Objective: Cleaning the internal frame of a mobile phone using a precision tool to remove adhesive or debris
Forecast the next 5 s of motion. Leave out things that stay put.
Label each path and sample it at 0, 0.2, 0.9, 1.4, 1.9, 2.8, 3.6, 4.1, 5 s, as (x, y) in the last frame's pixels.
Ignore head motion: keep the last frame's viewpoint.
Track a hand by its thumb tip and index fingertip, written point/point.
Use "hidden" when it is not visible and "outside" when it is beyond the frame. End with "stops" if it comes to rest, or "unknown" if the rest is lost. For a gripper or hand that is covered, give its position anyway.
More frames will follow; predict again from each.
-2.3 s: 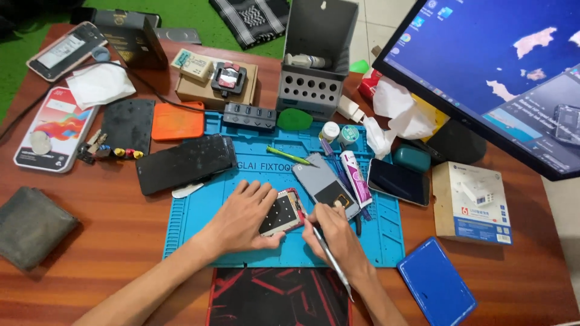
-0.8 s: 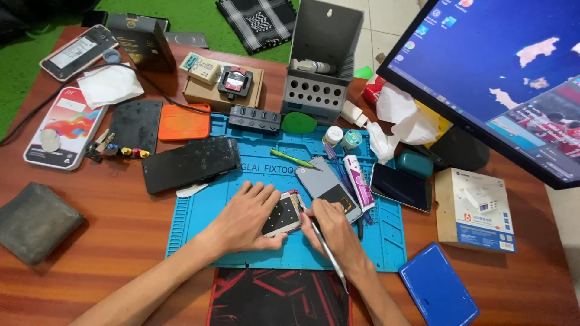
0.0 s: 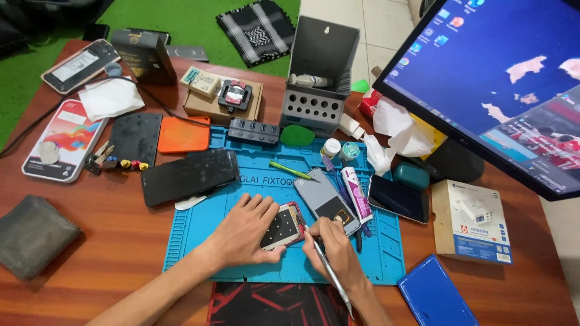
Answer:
silver precision knife: (330, 269) (328, 268) (322, 258) (325, 265) (323, 257) (325, 252) (332, 253) stops
right hand: (306, 235)/(309, 238) (306, 236)/(311, 237) (302, 230)/(309, 236) (304, 232)/(311, 238) (301, 226)/(308, 230) stops

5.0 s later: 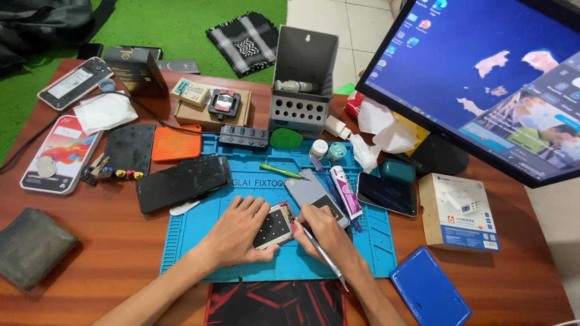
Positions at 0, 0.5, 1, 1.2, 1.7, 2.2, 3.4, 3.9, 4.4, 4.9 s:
silver precision knife: (321, 252) (320, 247) (329, 251) (331, 249) (330, 245) stops
left hand: (280, 249)/(267, 216) (275, 250)/(266, 217) (266, 247)/(269, 209) (264, 246)/(269, 209) (260, 247)/(270, 210) stops

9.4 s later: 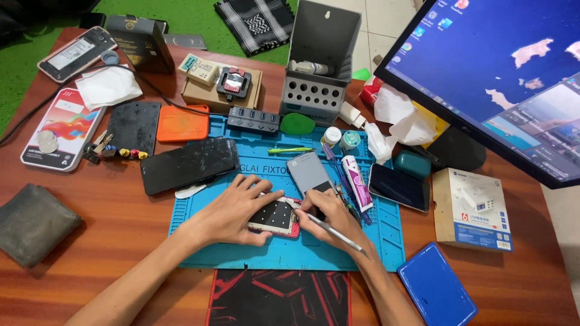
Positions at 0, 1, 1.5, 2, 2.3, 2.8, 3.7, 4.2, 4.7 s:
silver precision knife: (332, 231) (331, 231) (331, 229) (339, 232) (335, 226) (338, 235) (350, 230) (336, 228) (327, 233)
left hand: (267, 236)/(278, 196) (267, 236)/(278, 197) (269, 237)/(275, 197) (269, 236)/(270, 201) (269, 236)/(270, 200) (271, 236)/(271, 198) (271, 236)/(271, 197) (275, 239)/(276, 197) (282, 235)/(289, 194)
right hand: (298, 208)/(305, 212) (297, 208)/(303, 211) (295, 209)/(301, 211) (304, 211)/(309, 213) (301, 209)/(305, 211) (302, 214)/(305, 214) (316, 207)/(320, 213) (313, 211)/(308, 210) (299, 210)/(316, 220)

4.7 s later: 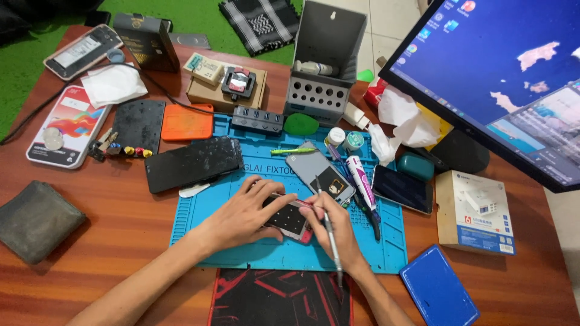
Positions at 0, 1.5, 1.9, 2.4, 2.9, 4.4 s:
red opened phone frame: (281, 216) (271, 193) stops
silver precision knife: (331, 235) (330, 243) (325, 241) (323, 240) (306, 244) (310, 239)
left hand: (285, 237)/(293, 196) (291, 240)/(300, 200) (292, 238)/(297, 199) (292, 234)/(296, 201) (291, 235)/(285, 178) (293, 232)/(287, 178)
right hand: (303, 212)/(320, 222) (309, 209)/(308, 201) (304, 213)/(305, 205) (302, 215)/(302, 205) (282, 230)/(285, 215) (295, 214)/(296, 209)

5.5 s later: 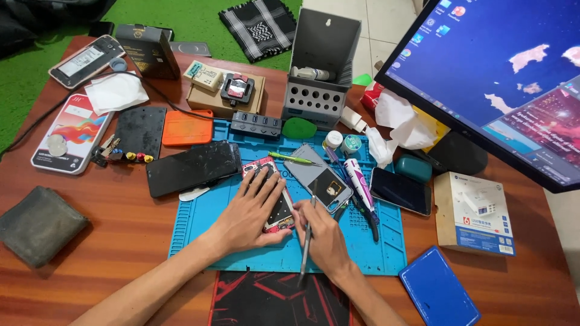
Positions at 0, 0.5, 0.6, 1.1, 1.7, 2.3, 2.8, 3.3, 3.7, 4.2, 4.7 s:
right hand: (293, 215)/(294, 212) (293, 212)/(295, 213) (293, 212)/(294, 213) (292, 213)/(290, 203) (292, 212)/(291, 204) (293, 213)/(294, 212) (293, 213)/(294, 211) (291, 212)/(299, 223) (292, 210)/(303, 224) stops

